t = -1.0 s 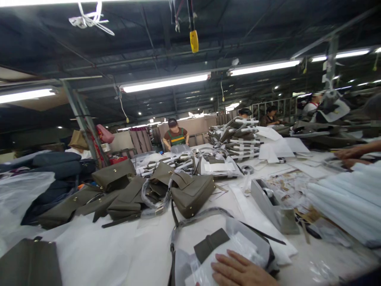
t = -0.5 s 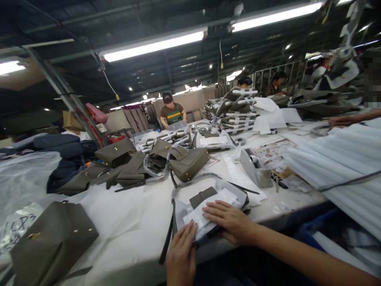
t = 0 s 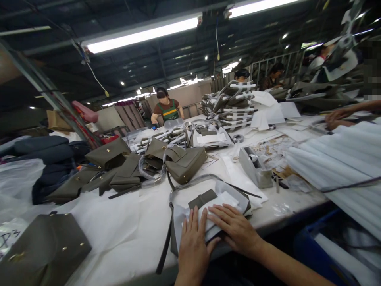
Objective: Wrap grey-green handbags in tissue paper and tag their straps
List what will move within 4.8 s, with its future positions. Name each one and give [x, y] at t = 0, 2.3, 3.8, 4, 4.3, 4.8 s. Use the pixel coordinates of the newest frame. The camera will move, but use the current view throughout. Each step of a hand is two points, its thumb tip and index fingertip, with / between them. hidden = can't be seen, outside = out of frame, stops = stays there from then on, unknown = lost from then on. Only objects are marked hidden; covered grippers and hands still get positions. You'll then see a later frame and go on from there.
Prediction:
grey-green handbag wrapped in tissue: [208, 211] [198, 174] [201, 203] [202, 198] [200, 185] [201, 176]
small white paper piece: hidden [230, 120] [192, 164] [191, 167] [179, 164] [183, 166]
left hand: [212, 234]/[206, 210] [176, 167]/[184, 175] [196, 167]/[195, 162] [191, 167]/[189, 162] [180, 165]/[174, 164] [178, 163]/[181, 165]
right hand: [223, 233]/[207, 216] [230, 126]/[233, 125] [191, 164]/[193, 168] [196, 166]/[197, 170] [215, 154]/[216, 154] [213, 148]/[214, 150]

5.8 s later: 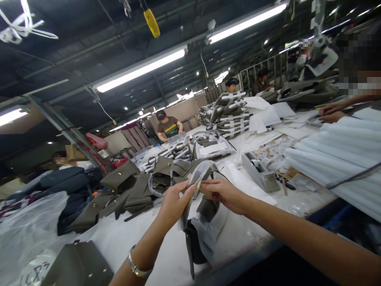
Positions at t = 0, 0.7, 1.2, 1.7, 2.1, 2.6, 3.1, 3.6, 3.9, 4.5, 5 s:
grey-green handbag wrapped in tissue: [204, 218] [203, 219] [203, 221] [206, 223] [210, 219] [207, 218] [207, 210] [208, 210] [205, 214] [205, 220] [208, 220]
left hand: [196, 186]/[200, 183] [198, 184]/[190, 172] [200, 188]/[198, 180] [194, 189]/[197, 180] [200, 197]/[196, 182] [199, 189]/[194, 181] [196, 187]/[189, 181] [197, 188]/[190, 181] [200, 190]/[193, 182] [201, 195]/[199, 187] [202, 196]/[201, 189]
right hand: [200, 184]/[197, 187] [201, 178]/[199, 184] [202, 185]/[202, 186] [198, 186]/[203, 190] [198, 188]/[202, 190] [203, 186]/[203, 187] [263, 161]/[264, 169] [271, 181]/[275, 187] [232, 187]/[230, 190] [202, 191]/[206, 199] [203, 189]/[208, 200]

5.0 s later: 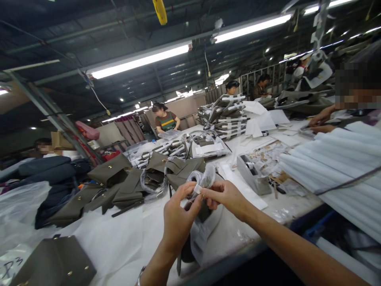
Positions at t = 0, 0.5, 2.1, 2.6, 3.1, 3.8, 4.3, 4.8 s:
grey-green handbag wrapped in tissue: [202, 220] [203, 219] [207, 199] [206, 205] [205, 213] stops
brown and white hang tag with string: hidden hidden hidden hidden [256, 135] [236, 184] [235, 186] [241, 187]
right hand: [199, 188]/[204, 200] [207, 196]/[205, 197] [221, 172]/[223, 181] [253, 159]/[255, 157] [253, 123]/[254, 125] [230, 138]/[231, 141] [237, 141]/[237, 142] [243, 160]/[244, 162]

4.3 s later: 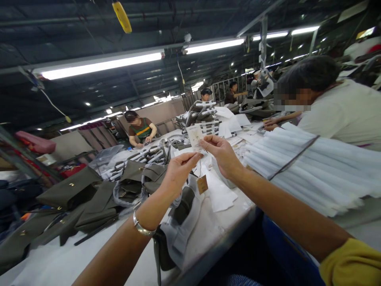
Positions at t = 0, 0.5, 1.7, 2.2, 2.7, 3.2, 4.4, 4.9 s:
grey-green handbag wrapped in tissue: [180, 218] [180, 218] [180, 218] [180, 218] [180, 218] [180, 218] [180, 218] [168, 220]
brown and white hang tag with string: [202, 183] [208, 183] [229, 189] [232, 196] [227, 190] [220, 193] [205, 212] [172, 219]
left hand: [203, 155]/[204, 157] [194, 158]/[197, 163] [229, 175]/[230, 183] [230, 175]/[232, 187] [223, 173]/[227, 177] [215, 171]/[216, 174] [180, 176]/[187, 183] [162, 222]/[166, 215]
right hand: [200, 142]/[202, 143] [210, 159]/[211, 160] [233, 174]/[229, 176] [241, 178]/[237, 176] [235, 184]/[227, 185] [239, 184]/[227, 185] [199, 195]/[195, 197] [165, 214]/[169, 227]

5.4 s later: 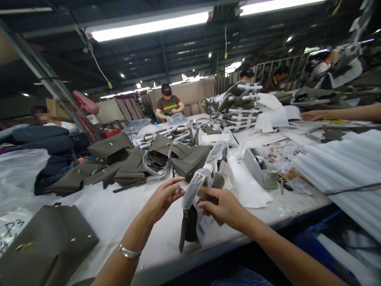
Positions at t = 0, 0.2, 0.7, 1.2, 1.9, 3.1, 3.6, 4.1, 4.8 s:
grey-green handbag wrapped in tissue: [204, 195] [204, 195] [204, 195] [204, 195] [206, 193] [203, 155] [217, 137] stops
grey-green handbag with gold clasp: [190, 160] [190, 160] [190, 160] [190, 160] [190, 160] hidden [195, 154] [195, 149] [202, 216]
brown and white hang tag with string: [210, 199] [211, 204] [192, 192] [181, 197] [160, 239] [183, 151] hidden hidden hidden
left hand: [182, 184]/[185, 180] [165, 186]/[167, 179] [189, 203]/[186, 178] [190, 205]/[180, 175] [169, 241]/[166, 233] [188, 152]/[182, 150] [202, 160]/[197, 151] [186, 154]/[184, 153] [217, 245]/[220, 241]
right hand: [199, 202]/[194, 195] [208, 210]/[204, 201] [190, 199]/[184, 166] [190, 200]/[190, 161] [192, 205]/[182, 196] unknown

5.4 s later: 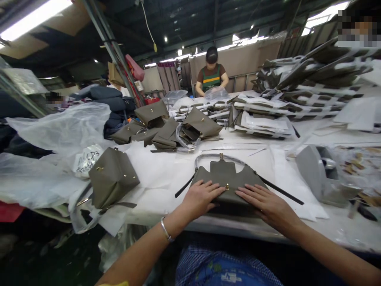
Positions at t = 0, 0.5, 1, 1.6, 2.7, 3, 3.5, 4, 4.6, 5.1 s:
grey-green handbag with gold clasp: [226, 191] [224, 191] [223, 189] [239, 203] [227, 196] [227, 197] [230, 193] [229, 194] [227, 188] [226, 188]
white tissue paper sheet: [156, 165] [156, 165] [156, 165] [209, 184] [222, 186] [222, 187] [228, 187] [228, 189] [226, 187] [225, 188]
left hand: [218, 205]/[226, 190] [222, 218]/[227, 202] [222, 217]/[226, 201] [221, 216]/[223, 202] [220, 217]/[221, 207] [218, 220]/[220, 205] [226, 198]/[227, 185] [223, 198]/[225, 185] [222, 199]/[225, 188] [219, 207]/[224, 186]
right hand: [251, 205]/[236, 193] [218, 184]/[215, 185] [166, 157]/[170, 159] [249, 186]/[238, 191] [232, 201]/[220, 184] [233, 204]/[221, 187] [235, 203]/[224, 184] [237, 204]/[228, 194] [235, 203]/[224, 187] [236, 204]/[226, 184]

